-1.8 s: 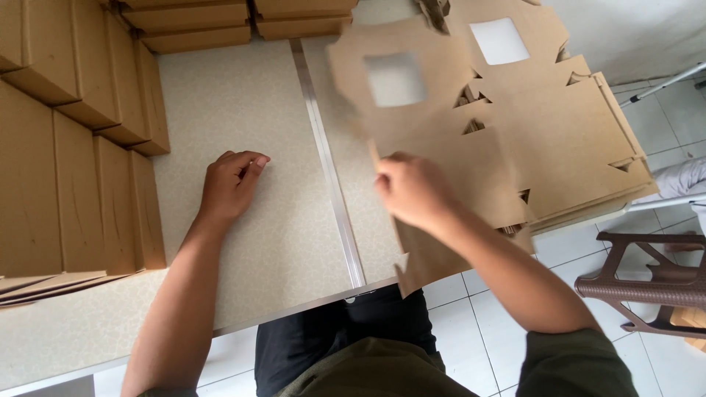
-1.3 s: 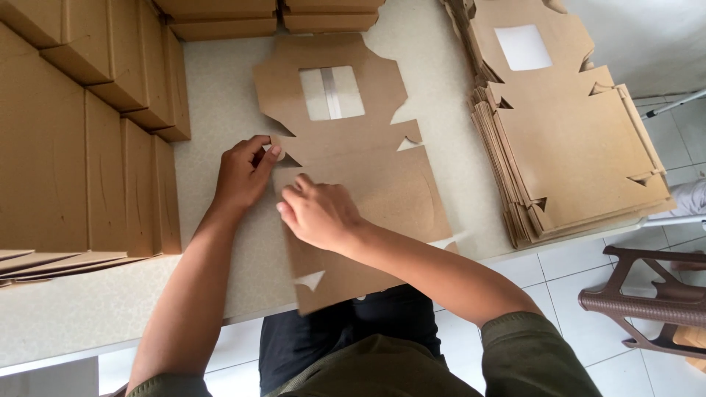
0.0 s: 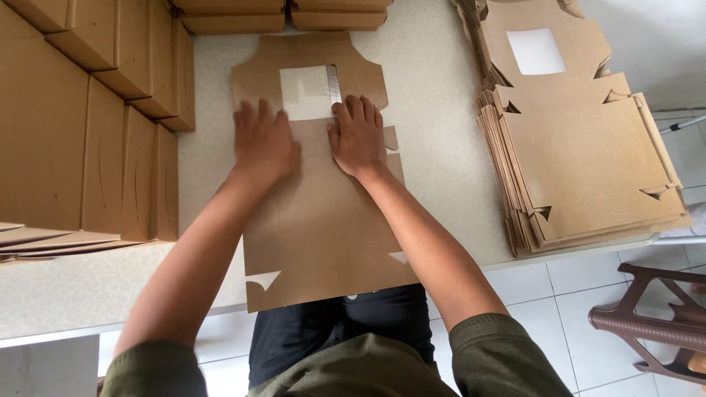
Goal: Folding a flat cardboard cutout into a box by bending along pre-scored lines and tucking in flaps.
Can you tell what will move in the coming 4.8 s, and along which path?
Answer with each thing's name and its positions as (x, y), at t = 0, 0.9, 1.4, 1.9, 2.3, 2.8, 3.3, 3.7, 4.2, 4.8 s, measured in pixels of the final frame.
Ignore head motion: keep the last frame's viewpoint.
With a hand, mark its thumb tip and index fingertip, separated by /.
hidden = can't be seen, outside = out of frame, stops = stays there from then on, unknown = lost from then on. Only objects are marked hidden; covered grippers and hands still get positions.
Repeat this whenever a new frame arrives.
left hand: (293, 143)/(279, 116) (288, 60)/(275, 34) (294, 60)/(286, 28) (295, 63)/(279, 31) (291, 58)/(277, 27) (289, 61)/(276, 33) (291, 58)/(277, 34) (291, 59)/(277, 40) (288, 59)/(277, 37) (286, 61)/(281, 33)
right hand: (331, 125)/(335, 113) (332, 127)/(334, 115) (325, 64)/(325, 45) (302, 62)/(306, 34) (298, 57)/(307, 29) (327, 46)/(321, 29) outside outside (366, 26)/outside (367, 43)/(392, 14)

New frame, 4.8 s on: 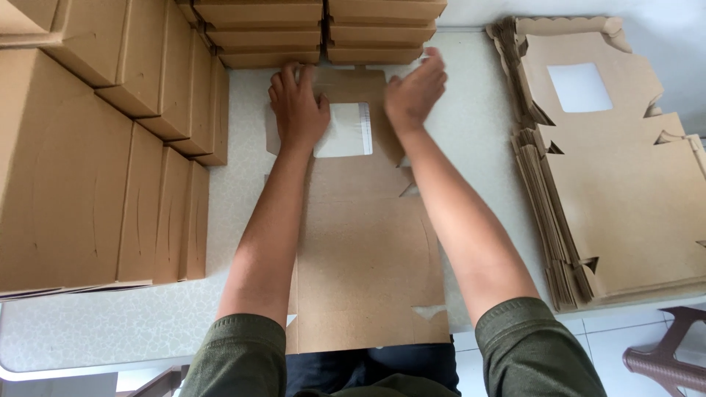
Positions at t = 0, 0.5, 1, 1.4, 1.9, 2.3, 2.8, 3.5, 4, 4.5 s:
left hand: (317, 97)/(314, 70) (315, 101)/(308, 69) (313, 100)/(308, 64) (313, 102)/(314, 85) (319, 103)/(322, 101) (318, 103)/(319, 103) (307, 105)/(306, 111) (326, 115)/(328, 105) (316, 112)/(318, 93) (312, 114)/(297, 101)
right hand: (399, 79)/(427, 51) (365, 105)/(361, 71) (369, 103)/(359, 76) (362, 101)/(344, 82) (359, 104)/(342, 99) (359, 100)/(349, 103) (384, 107)/(375, 101) (358, 102)/(347, 92) (339, 110)/(345, 93) (350, 112)/(362, 93)

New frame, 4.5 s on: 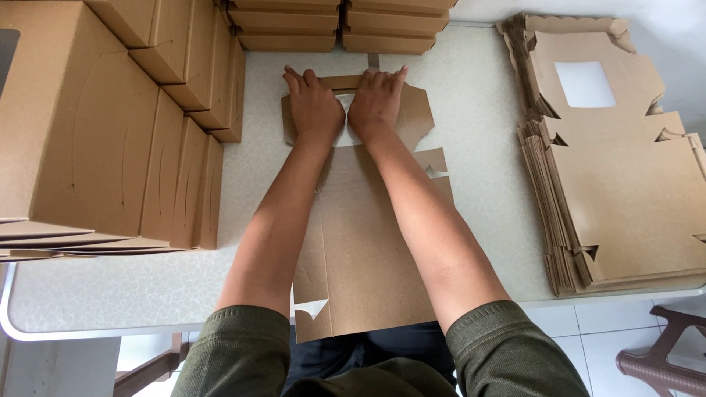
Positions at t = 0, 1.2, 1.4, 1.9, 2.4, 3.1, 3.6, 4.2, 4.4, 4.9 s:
flat cardboard box cutout with window: (366, 186) (367, 186) (366, 185) (370, 185) (382, 187) (396, 184) (402, 178) (390, 188) stops
left hand: (325, 96)/(311, 83) (325, 98)/(313, 74) (326, 98)/(321, 73) (311, 101)/(316, 81) (354, 128)/(367, 106) (349, 162)/(332, 131) (338, 162)/(319, 131) (322, 155)/(304, 108) (328, 152)/(312, 109) (331, 149)/(325, 112)
right hand: (362, 95)/(374, 78) (385, 98)/(384, 77) (385, 98)/(401, 69) (420, 124)/(437, 109) (397, 115)/(410, 94) (368, 114)/(364, 87) (357, 125)/(345, 95) (337, 139)/(320, 111) (346, 144)/(339, 111) (354, 147)/(343, 121)

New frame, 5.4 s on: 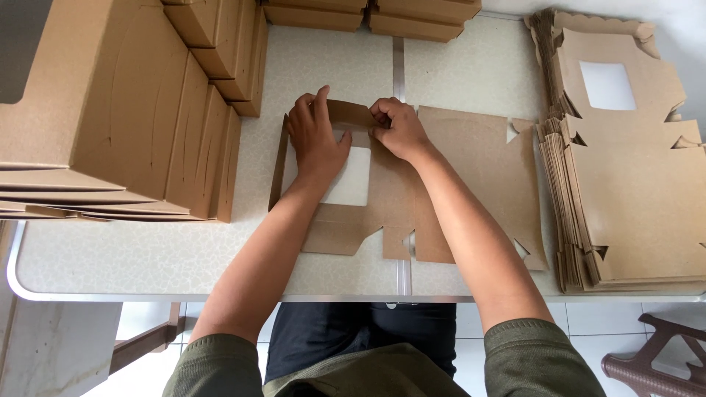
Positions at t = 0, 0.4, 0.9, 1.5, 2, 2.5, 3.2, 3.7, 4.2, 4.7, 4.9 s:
left hand: (344, 132)/(327, 90) (337, 132)/(333, 115) (343, 136)/(343, 126) (356, 155)/(346, 126) (369, 159)/(345, 124) (371, 158)/(348, 124) (372, 159)/(362, 131) (373, 158)/(358, 127) (369, 161)/(347, 128) (368, 161)/(334, 136) (368, 162)/(330, 137)
right hand: (373, 131)/(370, 121) (374, 128)/(372, 124) (371, 131)/(368, 126) (378, 132)/(369, 137) (375, 137)/(373, 138) (384, 138)/(382, 139) (393, 141)/(386, 138) (397, 144)/(386, 138) (393, 142)/(384, 139) (378, 151)/(369, 139) (385, 149)/(374, 139)

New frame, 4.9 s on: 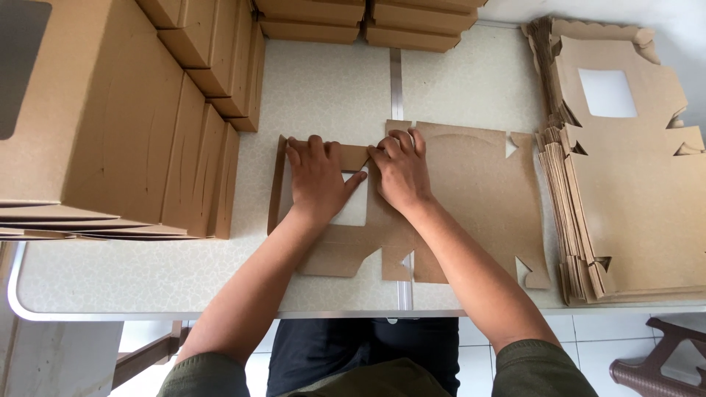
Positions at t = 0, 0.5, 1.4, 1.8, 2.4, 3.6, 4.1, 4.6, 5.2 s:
left hand: (366, 175)/(328, 151) (366, 176)/(344, 160) (362, 173)/(347, 141) (368, 172)/(367, 145) (386, 178)/(392, 147) (387, 177)/(395, 147) (390, 175)/(395, 148) (387, 177)/(395, 148) (387, 180)/(393, 148)
right hand: (383, 162)/(371, 152) (372, 171)/(363, 154) (397, 169)/(407, 121) (395, 164)/(419, 108) (398, 157)/(417, 106) (384, 181)/(398, 148) (383, 177)/(398, 147) (389, 177)/(397, 147) (391, 178)/(399, 142)

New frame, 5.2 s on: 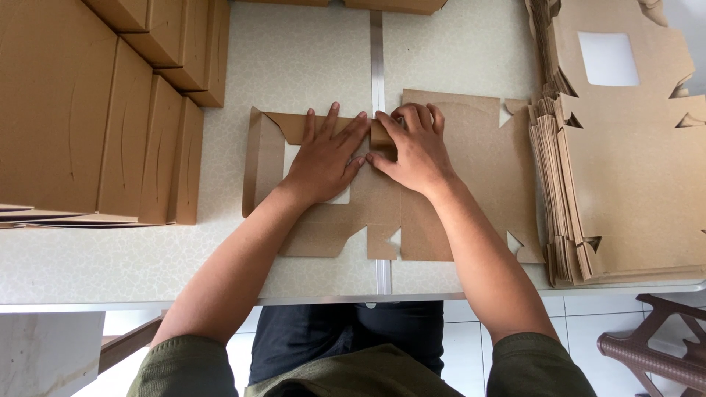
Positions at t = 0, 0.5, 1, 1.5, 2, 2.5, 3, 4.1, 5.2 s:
flat cardboard box cutout with window: (388, 180) (389, 179) (389, 180) (389, 180) (389, 181) (390, 180) (390, 182) (357, 167) (355, 165)
left hand: (363, 158)/(370, 123) (361, 158)/(359, 111) (362, 159)/(367, 124) (362, 159)/(367, 125) (363, 158)/(371, 130) (361, 158)/(370, 131) (375, 187)/(380, 145) (343, 173)/(343, 132) (345, 173)/(356, 142)
right hand: (370, 157)/(377, 117) (396, 142)/(401, 101) (383, 153)/(385, 128) (384, 153)/(384, 128) (380, 154)/(380, 130) (384, 150)/(398, 126) (380, 163)/(398, 128) (422, 169)/(442, 127) (414, 170)/(427, 125)

